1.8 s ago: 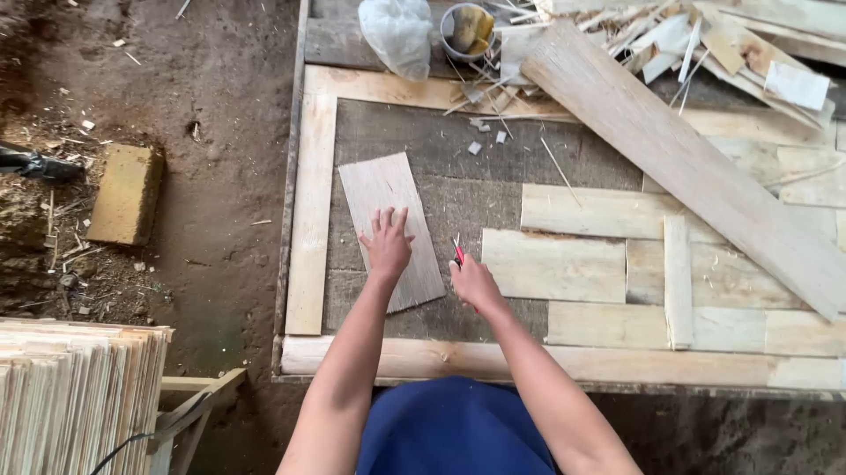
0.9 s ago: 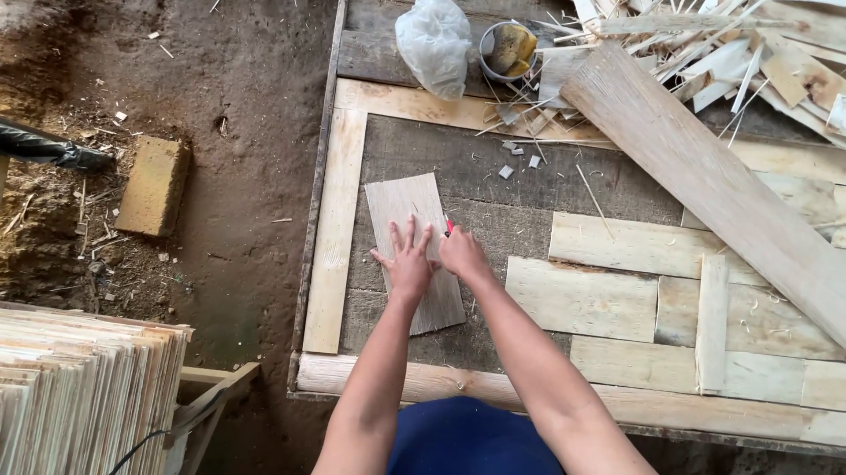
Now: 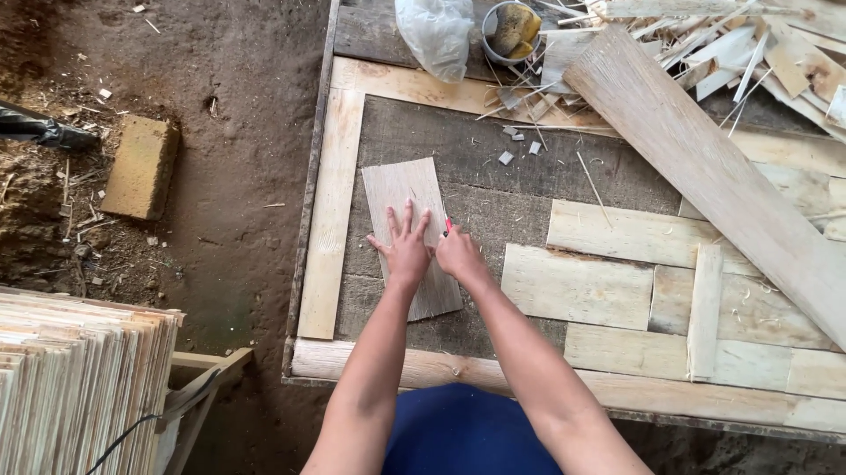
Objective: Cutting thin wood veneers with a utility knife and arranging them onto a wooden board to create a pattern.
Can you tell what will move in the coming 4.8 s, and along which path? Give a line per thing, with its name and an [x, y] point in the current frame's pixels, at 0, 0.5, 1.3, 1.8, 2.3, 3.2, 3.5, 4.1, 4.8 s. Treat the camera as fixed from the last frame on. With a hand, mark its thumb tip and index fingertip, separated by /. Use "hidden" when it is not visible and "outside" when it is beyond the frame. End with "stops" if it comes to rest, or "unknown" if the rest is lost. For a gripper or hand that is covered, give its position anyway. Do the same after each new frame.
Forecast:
red utility knife: [448, 227] [453, 252] [490, 287] [459, 248] [456, 257] [466, 310] [471, 327] [491, 298] [496, 269]
left hand: [434, 252]/[427, 215] [437, 251]/[428, 213] [430, 254]/[422, 217] [447, 289]/[442, 252] [445, 289]/[441, 251] [447, 287]/[442, 251] [448, 289]/[443, 252] [418, 288]/[379, 248] [395, 261]/[386, 247]
right hand: [438, 242]/[452, 242] [446, 267]/[460, 265] [476, 300]/[484, 305] [446, 262]/[459, 265] [447, 270]/[459, 272] [455, 323]/[469, 321] [463, 338]/[475, 338] [479, 310]/[487, 314] [480, 288]/[488, 291]

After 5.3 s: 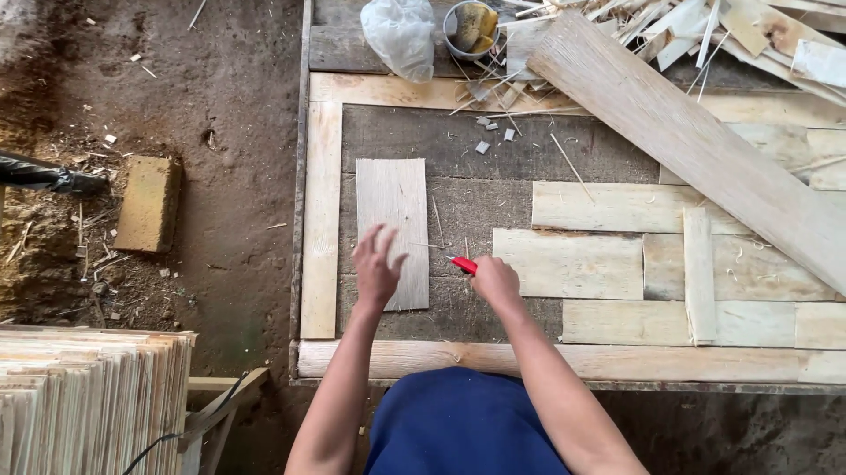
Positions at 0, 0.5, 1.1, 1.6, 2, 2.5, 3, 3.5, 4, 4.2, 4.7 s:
red utility knife: [464, 264] [467, 278] [455, 228] [443, 217] [448, 233] [463, 237] [462, 238] [489, 200] [466, 249] [445, 259] [446, 247]
thin wood slivers: [428, 245] [403, 243] [398, 239] [395, 239] [411, 230] [417, 224] [437, 232] [465, 204] hidden hidden hidden
left hand: [407, 254]/[396, 228] [386, 249]/[396, 249] [388, 251]/[395, 247] [400, 255]/[401, 252] [409, 251]/[406, 247] [412, 242]/[409, 244] [427, 249]/[424, 249] [411, 249]/[395, 230] [397, 266]/[372, 239] [395, 265]/[383, 252] [414, 319]/[405, 266]
right hand: [474, 282]/[471, 279] [475, 297]/[472, 299] [449, 245]/[449, 248] [443, 234]/[442, 240] [428, 244]/[431, 243] [438, 244]/[446, 240] [435, 239]/[444, 238] [466, 199]/[477, 214] [441, 261]/[448, 262] [426, 279]/[431, 271] [422, 260]/[431, 256]

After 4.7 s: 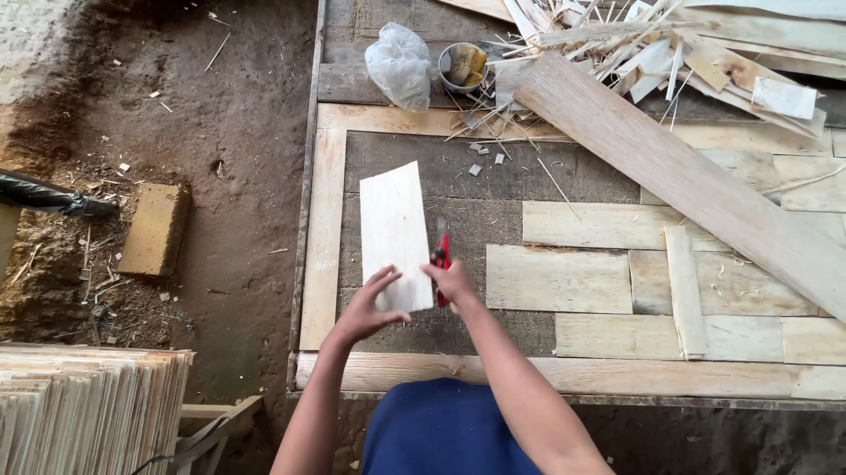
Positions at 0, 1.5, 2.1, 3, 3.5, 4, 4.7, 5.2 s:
red utility knife: [443, 260] [507, 279] [508, 277] [509, 275] [508, 276] [573, 293] [668, 293] [660, 293]
short wide veneer piece: [397, 239] [417, 279] [416, 274] stops
left hand: [412, 326]/[404, 275] [356, 282]/[344, 264] [351, 279]/[343, 262] [343, 285]/[340, 268] [344, 286]/[341, 272] [422, 288]/[426, 280] [494, 285]/[492, 272] [493, 287]/[490, 276]
right hand: [420, 272]/[429, 270] [489, 288]/[491, 283] [490, 286]/[491, 282] [488, 284]/[492, 280] [487, 283]/[492, 279] [550, 298]/[555, 294] [649, 304]/[649, 300] [644, 306]/[641, 301]

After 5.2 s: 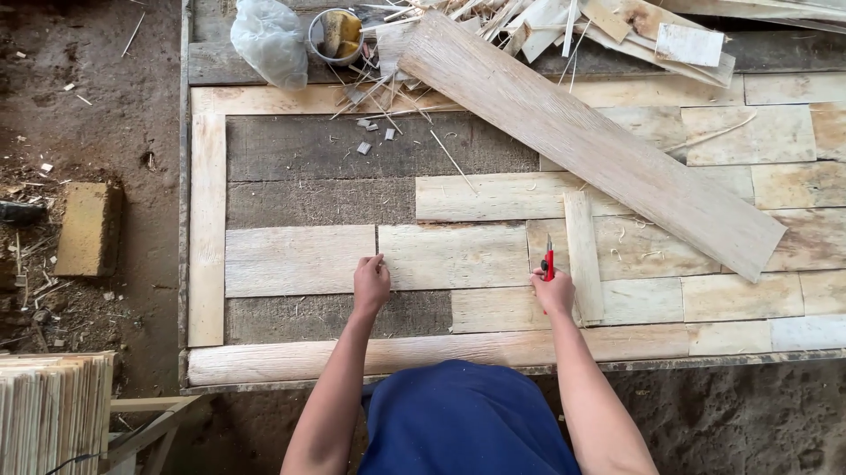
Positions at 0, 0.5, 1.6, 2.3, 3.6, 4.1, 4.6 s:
red utility knife: [549, 264] [548, 266] [551, 263] [547, 260] [643, 296] [711, 280] [795, 222]
long wide pinkish veneer sheet: [590, 145] [590, 145] [590, 145] [590, 145] [590, 145] [561, 139] [598, 106]
left hand: [385, 270]/[385, 258] [382, 267]/[380, 256] [380, 275]/[381, 261] [373, 288]/[370, 266] [439, 267]/[444, 260] [547, 274]/[546, 266] [554, 270]/[547, 263]
right hand: [533, 279]/[533, 273] [531, 280]/[533, 275] [532, 277]/[534, 271] [531, 268]/[534, 263] [636, 283]/[623, 284] [717, 259]/[713, 260] [792, 203]/[782, 201]

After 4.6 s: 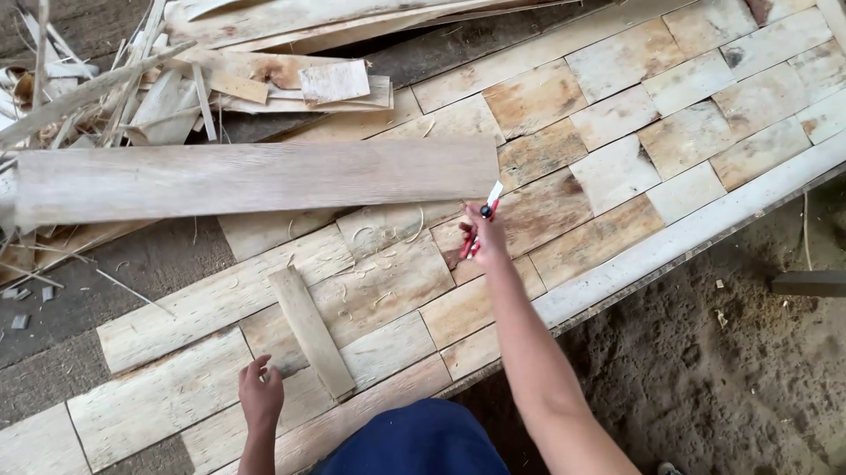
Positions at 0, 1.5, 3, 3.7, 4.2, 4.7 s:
red utility knife: [480, 224] [579, 201] [578, 202] [578, 203] [551, 226] [467, 305]
long wide pinkish veneer sheet: [258, 178] [288, 178] stops
left hand: [271, 368]/[271, 357] [274, 364]/[249, 364] [284, 359]/[256, 351] [284, 361]/[258, 352] [283, 364]/[255, 352] [297, 382]/[284, 370]
right hand: [466, 209]/[466, 206] [549, 210]/[573, 204] [551, 208]/[580, 201] [552, 210]/[580, 200] [526, 237]/[546, 226] [451, 305]/[457, 296]

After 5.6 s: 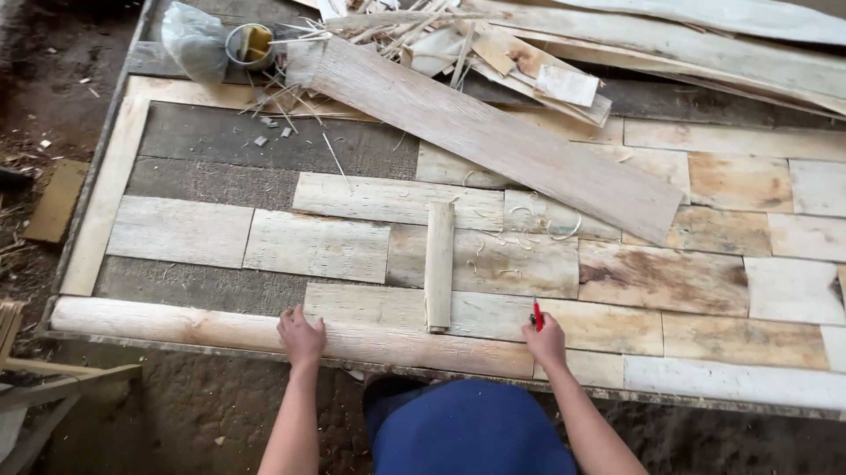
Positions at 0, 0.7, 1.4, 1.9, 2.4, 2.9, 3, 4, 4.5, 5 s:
red utility knife: [538, 317] [540, 326] [540, 330] [538, 329] [537, 329] [478, 296] [454, 290] [474, 296] [500, 284] [553, 217]
left hand: [321, 321]/[301, 309] [311, 310]/[306, 301] [311, 315]/[307, 296] [331, 326]/[307, 296] [335, 327]/[307, 295] [333, 326]/[316, 315] [333, 326]/[325, 324] [400, 298]/[400, 293] [440, 259]/[439, 255] [410, 258]/[412, 247]
right hand: [526, 326]/[531, 319] [526, 330]/[538, 325] [524, 332]/[538, 325] [524, 335]/[536, 324] [519, 337]/[536, 324] [450, 311]/[467, 312] [424, 309]/[451, 305] [455, 298]/[461, 296] [473, 276]/[477, 277] [552, 192]/[550, 201]

